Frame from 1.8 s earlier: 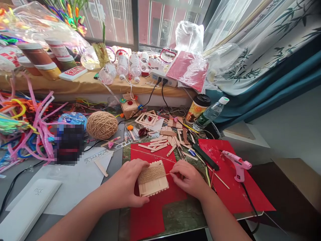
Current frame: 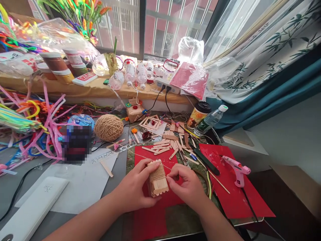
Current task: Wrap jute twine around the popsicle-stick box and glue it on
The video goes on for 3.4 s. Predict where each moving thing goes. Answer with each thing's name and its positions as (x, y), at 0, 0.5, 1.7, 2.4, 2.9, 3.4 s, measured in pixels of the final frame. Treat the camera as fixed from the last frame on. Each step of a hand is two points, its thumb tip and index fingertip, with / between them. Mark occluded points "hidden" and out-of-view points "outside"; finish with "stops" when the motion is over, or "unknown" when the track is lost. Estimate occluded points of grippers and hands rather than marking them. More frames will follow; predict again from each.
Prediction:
jute twine strand: (167, 177) (165, 173) (162, 182) (173, 176) stops
ball of jute twine: (109, 127) (109, 127) (109, 127) (116, 127) (120, 128) (120, 128)
left hand: (155, 196)/(160, 164) (157, 195)/(157, 157) (157, 201)/(158, 170) (156, 199)/(156, 169) (152, 195)/(158, 165) (158, 194)/(162, 163)
right hand: (169, 176)/(171, 181) (166, 174)/(168, 179) (164, 186)/(165, 190) (175, 177)/(175, 181) (174, 176)/(175, 180) (175, 176)/(174, 177)

